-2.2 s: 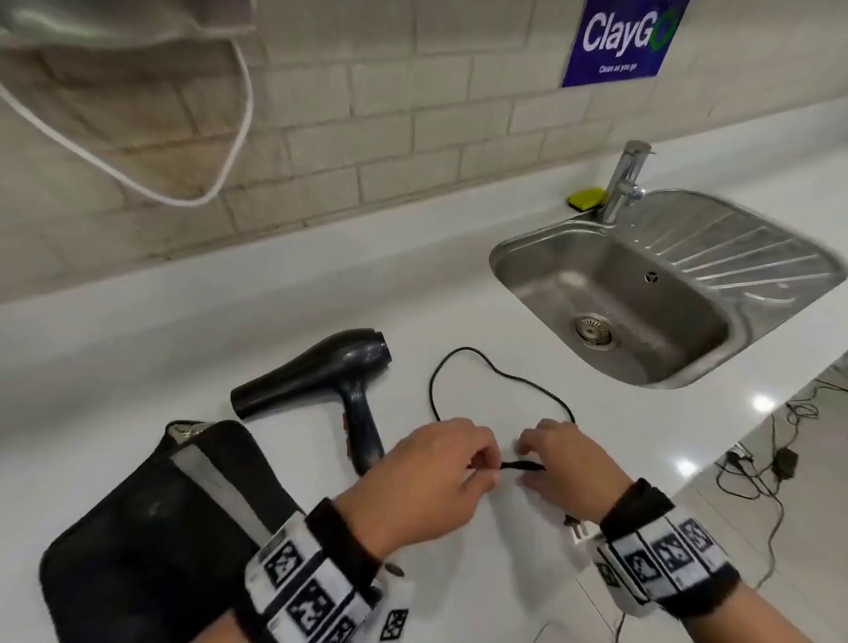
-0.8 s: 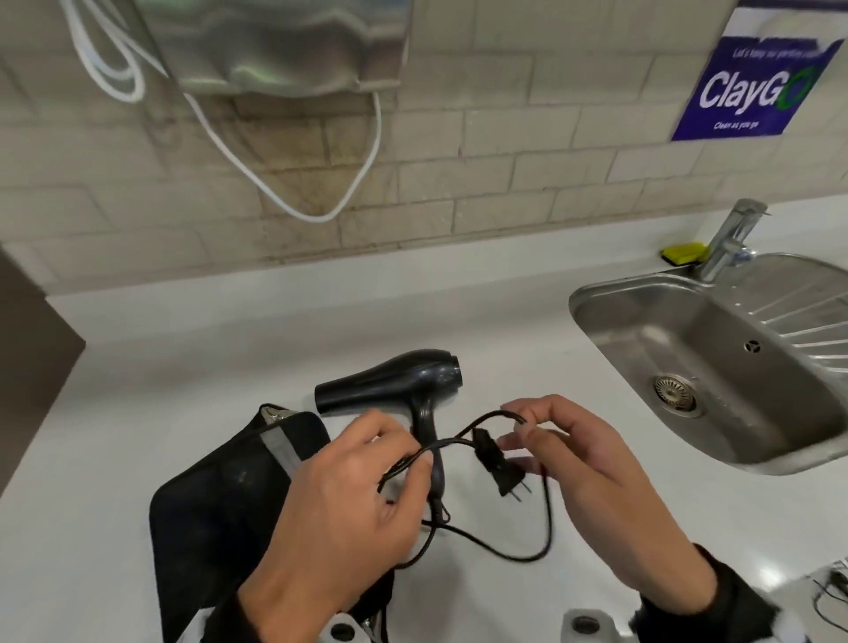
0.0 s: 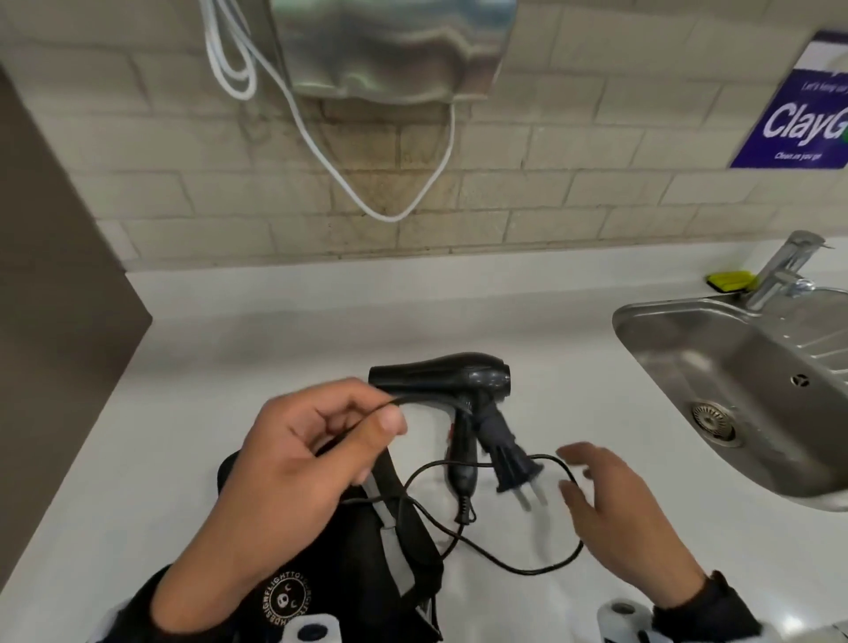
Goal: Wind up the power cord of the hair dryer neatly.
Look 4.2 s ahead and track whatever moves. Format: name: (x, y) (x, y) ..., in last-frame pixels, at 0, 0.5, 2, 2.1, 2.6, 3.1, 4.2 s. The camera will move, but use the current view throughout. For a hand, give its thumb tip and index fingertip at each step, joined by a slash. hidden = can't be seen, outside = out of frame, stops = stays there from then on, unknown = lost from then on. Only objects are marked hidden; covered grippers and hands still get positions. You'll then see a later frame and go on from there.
black hair dryer: (458, 381) (458, 381) (458, 381) (458, 381) (458, 381) (457, 376) (433, 420)
black power cord with plug: (457, 457) (494, 402) (552, 374) (551, 382) (470, 358) (614, 299) (459, 250)
left hand: (398, 423)/(402, 441) (521, 401)/(483, 430) (407, 480)/(364, 509) (375, 461)/(337, 499) (494, 340)/(446, 406) (434, 429)/(413, 474) (402, 307)/(400, 366)
right hand: (562, 477)/(546, 460) (510, 410)/(485, 386) (758, 252)/(723, 272) (740, 299)/(721, 326) (442, 390)/(435, 383) (774, 260)/(744, 273) (473, 252)/(457, 251)

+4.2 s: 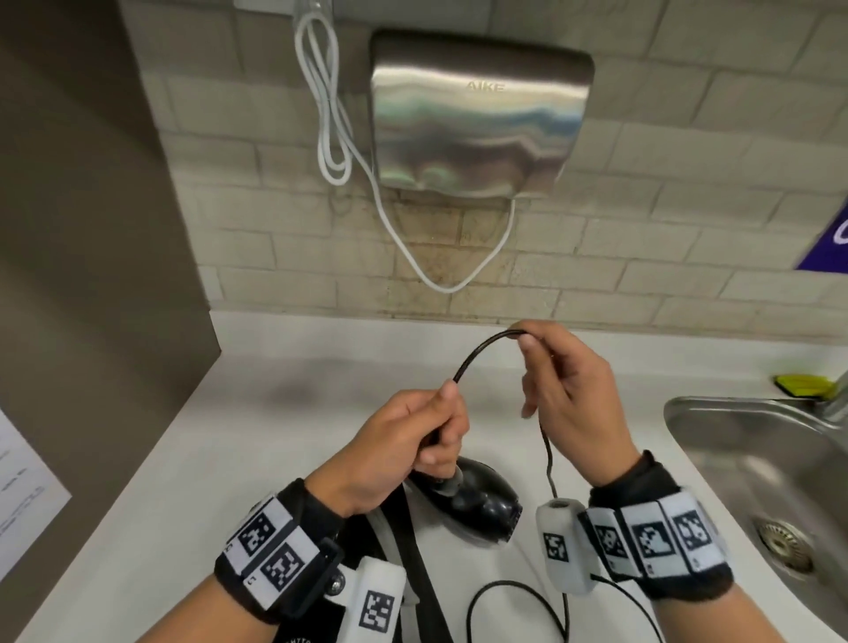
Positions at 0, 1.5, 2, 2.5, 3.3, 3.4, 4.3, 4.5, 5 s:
black hair dryer: (466, 493) (464, 506) (460, 497) (458, 491) (456, 492) (456, 494) (453, 510) (450, 511) (445, 510)
black power cord with plug: (510, 335) (475, 405) (470, 415) (441, 393) (431, 432) (429, 436) (434, 410) (430, 413) (426, 413)
left hand: (452, 382)/(444, 438) (456, 376)/(470, 451) (451, 387)/(447, 439) (404, 368)/(421, 404) (409, 372)/(449, 368) (415, 376)/(455, 382) (425, 402)/(452, 434) (414, 404)/(444, 436) (398, 400)/(417, 447)
right hand: (523, 338)/(508, 335) (464, 410)/(461, 390) (461, 394)/(466, 415) (454, 413)/(462, 403) (493, 478)/(458, 467) (489, 471)/(456, 466) (450, 404)/(433, 405) (441, 417)/(423, 409) (435, 408)/(418, 421)

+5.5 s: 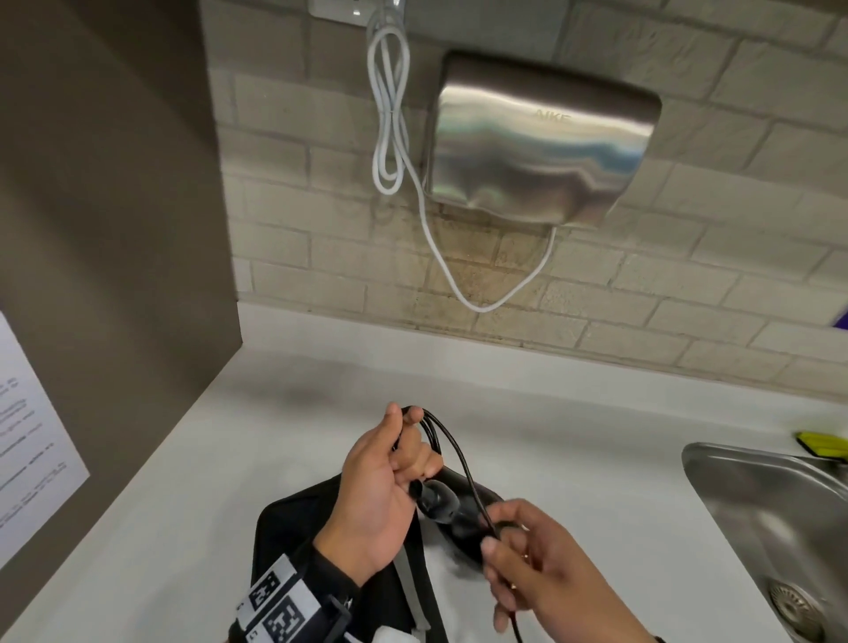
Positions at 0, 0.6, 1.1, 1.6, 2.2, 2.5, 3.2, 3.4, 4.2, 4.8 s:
black hair dryer: (460, 512) (474, 520) (481, 542) (485, 545) (471, 526) (469, 522) (480, 543) (493, 549) (477, 532) (466, 533)
black power cord with plug: (435, 437) (438, 455) (479, 470) (466, 456) (429, 442) (422, 461) (472, 466) (491, 477) (474, 458) (455, 464)
left hand: (394, 404)/(424, 420) (424, 410)/(459, 414) (484, 463)/(518, 447) (449, 445)/(474, 472) (382, 405)/(428, 399) (409, 409)/(445, 403) (471, 461)/(481, 488) (491, 480)/(500, 507) (452, 433)/(459, 468) (465, 436)/(492, 460)
right hand: (484, 549)/(482, 531) outside/(492, 583) (526, 482)/(510, 478) (482, 470)/(486, 480) (534, 547)/(521, 551) (558, 624)/(516, 569) (515, 563)/(503, 540) (524, 517)/(523, 463) (499, 545)/(498, 489) (473, 529)/(459, 511)

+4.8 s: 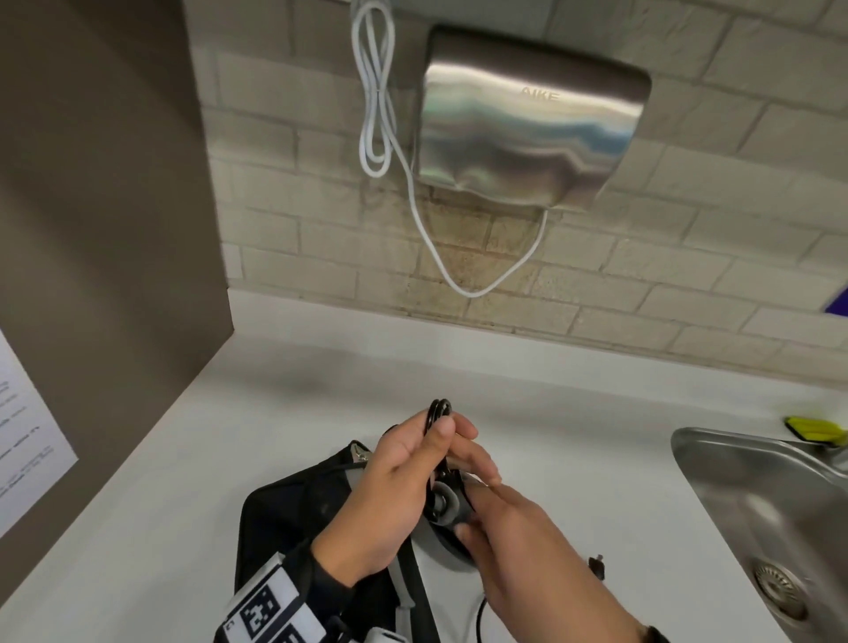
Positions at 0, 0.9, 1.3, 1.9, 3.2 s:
black hair dryer: (448, 510) (454, 529) (470, 528) (476, 529) (468, 512)
black power cord with plug: (439, 444) (448, 464) (479, 469) (475, 470) (504, 504)
left hand: (448, 416)/(475, 440) (467, 432)/(494, 427) (474, 438)/(473, 505) (466, 436)/(453, 500) (494, 477)/(465, 512)
right hand: (455, 507)/(442, 490) (464, 527)/(479, 517) (471, 477)/(474, 442) (472, 466)/(476, 490) (524, 423)/(508, 419)

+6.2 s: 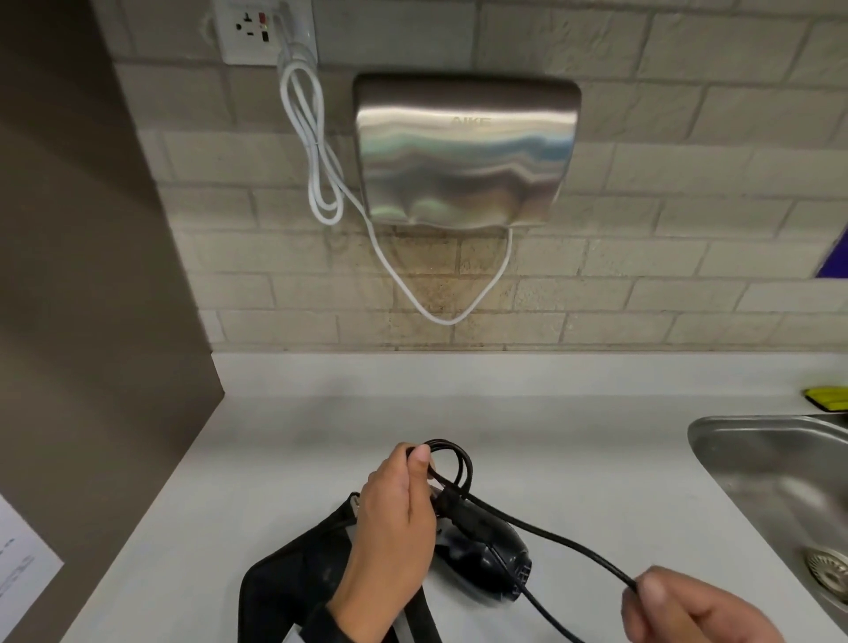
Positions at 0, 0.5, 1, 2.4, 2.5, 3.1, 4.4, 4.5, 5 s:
black hair dryer: (470, 541) (479, 530) (472, 529) (484, 579) (483, 577) (478, 569) (476, 548) (469, 548) (471, 553)
black power cord with plug: (447, 471) (454, 481) (428, 471) (493, 526) (494, 526) (471, 510) (453, 477) (437, 466) (447, 478)
left hand: (426, 453)/(432, 490) (430, 470)/(442, 501) (400, 455)/(417, 489) (490, 518)/(477, 539) (486, 517)/(469, 536) (464, 492)/(468, 511) (446, 448)/(451, 471) (424, 436)/(433, 459) (432, 450)/(441, 471)

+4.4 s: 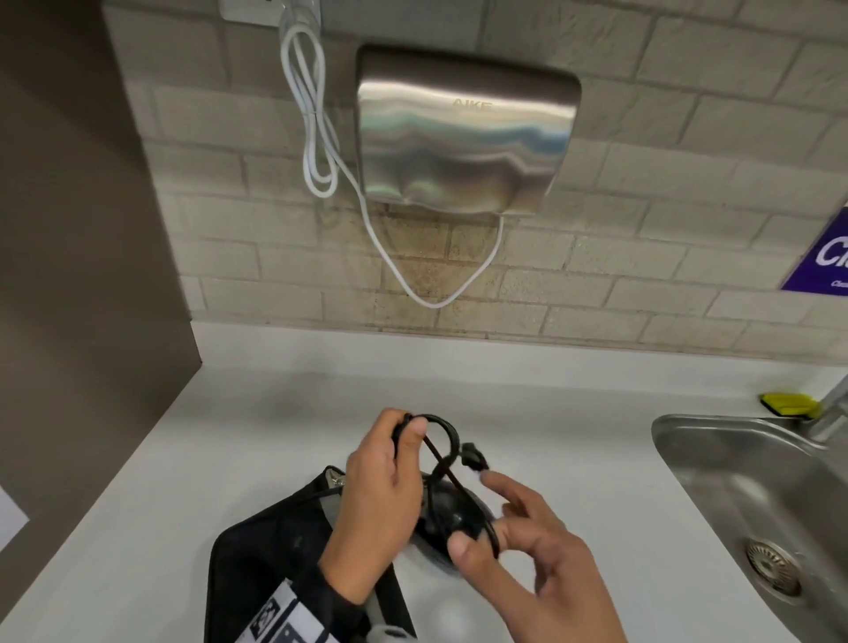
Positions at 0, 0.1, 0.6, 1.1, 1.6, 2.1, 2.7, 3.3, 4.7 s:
black hair dryer: (448, 517) (441, 517) (443, 522) (453, 533) (461, 547) (456, 546) (452, 533) (452, 529) (458, 523)
black power cord with plug: (431, 448) (416, 438) (425, 448) (455, 467) (474, 496) (460, 494) (461, 480) (456, 467) (451, 470)
left hand: (425, 422)/(428, 445) (405, 410)/(412, 433) (412, 423)/(419, 445) (451, 461)/(456, 444) (487, 510)/(476, 491) (463, 487)/(459, 494) (470, 466)/(470, 461) (450, 450)/(461, 452) (451, 439)/(458, 445)
right hand: (452, 595)/(475, 596) (494, 597)/(516, 619) (630, 583)/(623, 591) (467, 519)/(463, 507) (489, 451)/(481, 478) (481, 462)/(458, 468) (470, 492)/(466, 498) (450, 490)/(464, 475) (491, 558)/(500, 540)

